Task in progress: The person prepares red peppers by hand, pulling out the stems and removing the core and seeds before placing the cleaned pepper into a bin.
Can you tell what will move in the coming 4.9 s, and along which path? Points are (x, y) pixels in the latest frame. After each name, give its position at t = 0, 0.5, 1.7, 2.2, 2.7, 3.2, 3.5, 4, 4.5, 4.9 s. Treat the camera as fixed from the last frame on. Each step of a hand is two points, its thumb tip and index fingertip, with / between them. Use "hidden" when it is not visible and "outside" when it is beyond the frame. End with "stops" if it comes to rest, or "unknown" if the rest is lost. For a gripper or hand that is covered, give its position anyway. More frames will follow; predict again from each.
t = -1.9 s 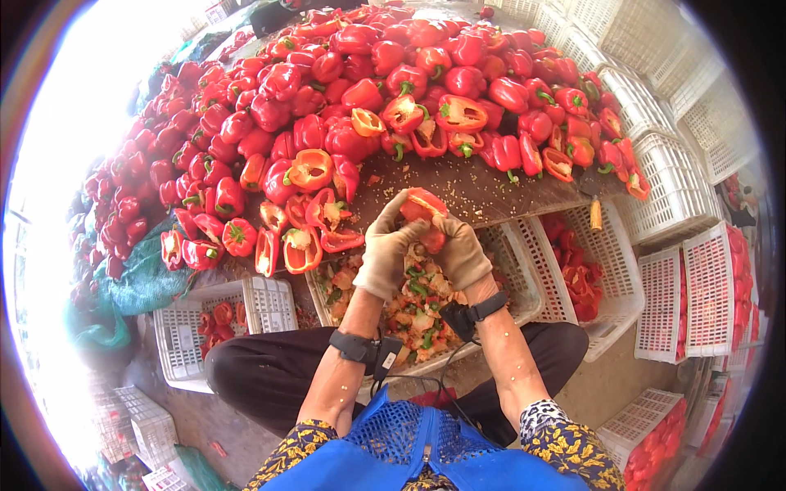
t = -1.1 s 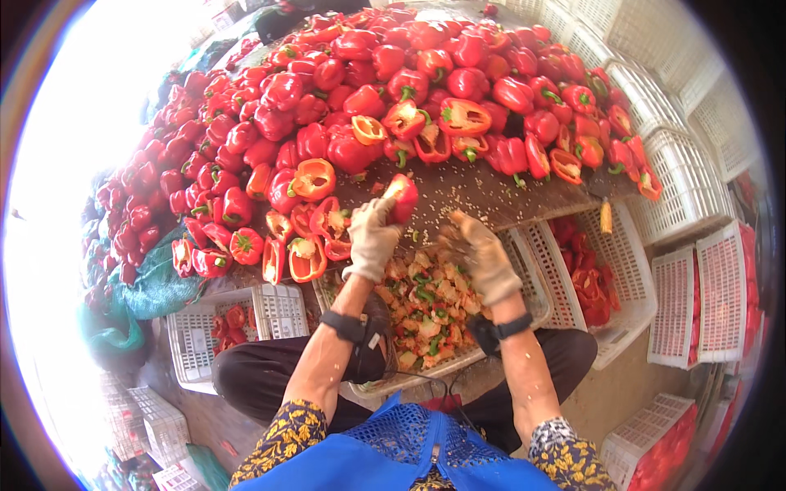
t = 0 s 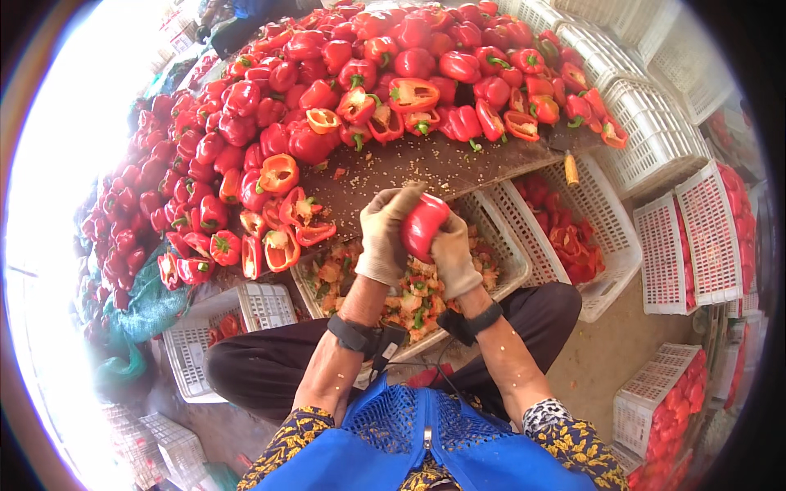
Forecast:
red pepper half: (424, 227) (372, 224) (573, 211) hidden hidden hidden hidden hidden hidden hidden
large split red pepper: (302, 214) (302, 214) (310, 213) (376, 234) (415, 222) (382, 227) (361, 208) (498, 147) hidden hidden
pepper core with green stem: hidden hidden hidden hidden hidden (429, 212) (440, 206) (448, 224) (445, 218) (442, 208)
left hand: (411, 189)/(411, 187) (354, 188)/(392, 189) (307, 212)/(300, 204) (363, 211)/(369, 205) (385, 194)/(388, 189) (350, 205)/(374, 202) (344, 191)/(358, 189) (450, 134)/(462, 130) (457, 228)/(455, 204) (453, 179)/(453, 188)
right hand: (417, 220)/(417, 204) (400, 237)/(416, 201) (485, 201)/(488, 165) (390, 237)/(366, 215) (393, 216)/(398, 204) (447, 196)/(423, 196) (428, 211)/(418, 192) (455, 214)/(442, 207) (457, 192)/(438, 207) (463, 165)/(443, 176)

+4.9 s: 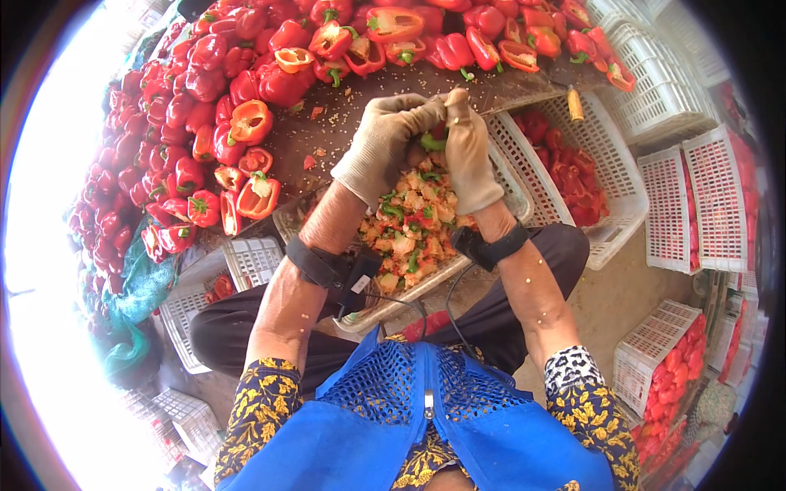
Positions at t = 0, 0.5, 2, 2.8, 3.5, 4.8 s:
pepper core with green stem: (430, 139) (422, 173) (403, 201) (387, 201) hidden hidden
left hand: (441, 105)/(442, 115) (406, 148)/(420, 166) (382, 185)/(393, 188) (362, 197)/(365, 186) (193, 168)/(183, 167) (330, 197)/(331, 178)
right hand: (453, 90)/(430, 105) (438, 154)/(423, 151) (401, 204)/(398, 186) (402, 190)/(394, 191) (406, 265)/(389, 257) (374, 198)/(368, 202)

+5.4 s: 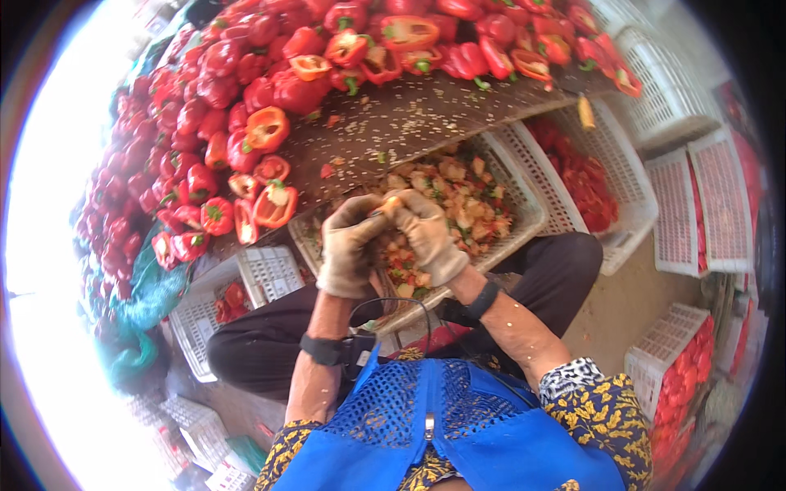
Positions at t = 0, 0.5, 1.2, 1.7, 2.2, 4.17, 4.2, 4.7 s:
small red pepper scrap: (391, 206) (410, 230) hidden hidden hidden hidden hidden hidden
pale pepper core scrap with red flesh: hidden hidden hidden (457, 173) (421, 179) hidden hidden hidden
red pepper half with green stem: (275, 205) (275, 205) (275, 205) (275, 205) (275, 205) (275, 205) (275, 205) (321, 202)
left hand: (382, 217)/(383, 207) (359, 217)/(358, 209) (322, 142)/(318, 124) (418, 183)/(411, 170) (416, 197)/(418, 184) (236, 200)/(221, 202) (245, 201)/(233, 205) (315, 203)/(311, 186)
right hand: (391, 205)/(384, 207) (419, 226)/(416, 231) (476, 188)/(474, 186) (463, 180)/(453, 164) (417, 183)/(409, 177) (409, 197)/(413, 184) (400, 200)/(403, 186) (355, 199)/(322, 188)

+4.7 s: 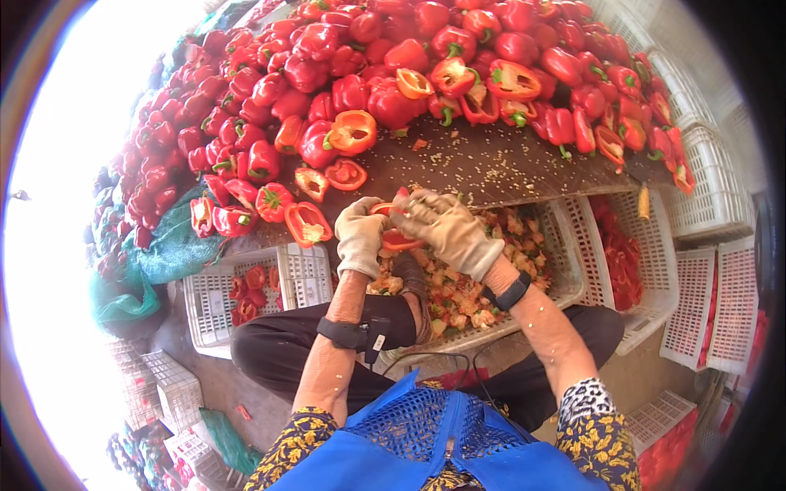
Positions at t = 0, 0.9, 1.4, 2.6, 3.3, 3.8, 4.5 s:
red pepper half with green stem: (395, 226) (472, 265) (441, 251) (657, 227) hidden hidden hidden
pepper core with green stem: hidden hidden (478, 246) (490, 251) (491, 258) (499, 263) hidden
narrow red pepper half: (307, 225) (307, 225) (307, 225) (307, 225) (307, 225) (307, 225) (371, 204)
left hand: (380, 221)/(380, 203) (476, 244)/(473, 222) (413, 216)/(442, 216) (523, 204)/(498, 183) (487, 254)/(484, 226) (438, 198)/(439, 195) (376, 207)/(370, 208)
right hand: (426, 231)/(398, 212) (465, 268)/(466, 242) (499, 223)/(483, 231) (499, 236)/(491, 221) (509, 236)/(498, 225) (509, 238)/(501, 238) (403, 243)/(382, 212)

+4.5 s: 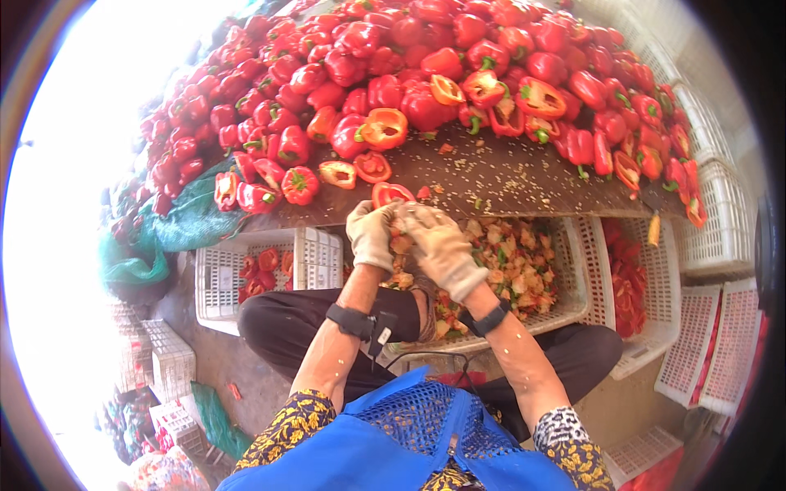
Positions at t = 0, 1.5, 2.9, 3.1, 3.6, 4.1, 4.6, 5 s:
narrow red pepper half: (392, 198) (443, 231) (537, 230) (649, 246) hidden hidden hidden hidden
small red pepper half with pale core: (338, 174) (338, 174) (338, 174) (347, 174) (420, 201) (457, 267) (468, 262) (444, 245)
left hand: (396, 202)/(390, 202) (440, 201)/(438, 180) (394, 180)/(390, 168) (335, 178)/(335, 158) (423, 212)/(422, 209) (458, 216)/(467, 214) (468, 226)/(474, 216) (448, 206)/(456, 196)
right hand: (418, 238)/(402, 206) (490, 249)/(489, 226) (541, 242)/(533, 228) (632, 249)/(626, 237) (440, 244)/(431, 212) (448, 277)/(449, 242) (475, 254)/(484, 240) (495, 240)/(483, 231)

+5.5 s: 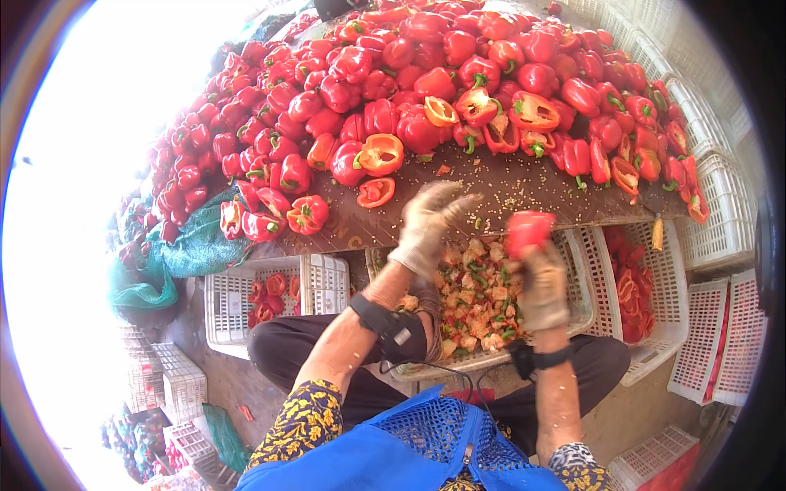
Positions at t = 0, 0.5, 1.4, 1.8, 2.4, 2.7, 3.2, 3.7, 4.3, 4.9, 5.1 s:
small round red pepper half: (376, 193) (443, 208) (661, 269) hidden hidden hidden hidden hidden hidden hidden hidden
round red pepper with green stem: (308, 215) (308, 215) (314, 211) (358, 205) (470, 223) (433, 227) (478, 236) (520, 255) (497, 179) (527, 233) (521, 240)
glossy red pepper half: hidden hidden hidden hidden hidden (498, 193) (478, 188) stops
left hand: (468, 198)/(459, 192) (435, 196)/(439, 190) (325, 179)/(302, 181) (361, 192)/(356, 189) (449, 205)/(456, 196) (398, 199)/(437, 192) (459, 212)/(484, 219) (546, 213)/(539, 216) (505, 105)/(520, 155) (541, 190)/(539, 188) (530, 202)/(526, 195)
right hand: (536, 245)/(533, 231) (531, 244)/(521, 229) (660, 274)/(651, 248) (515, 231)/(497, 221) (476, 219)/(481, 202) (524, 188)/(498, 186) (464, 251)/(469, 225) (511, 253)/(514, 236) (517, 253)/(521, 242) (530, 228)/(531, 218) (518, 244)/(531, 221)

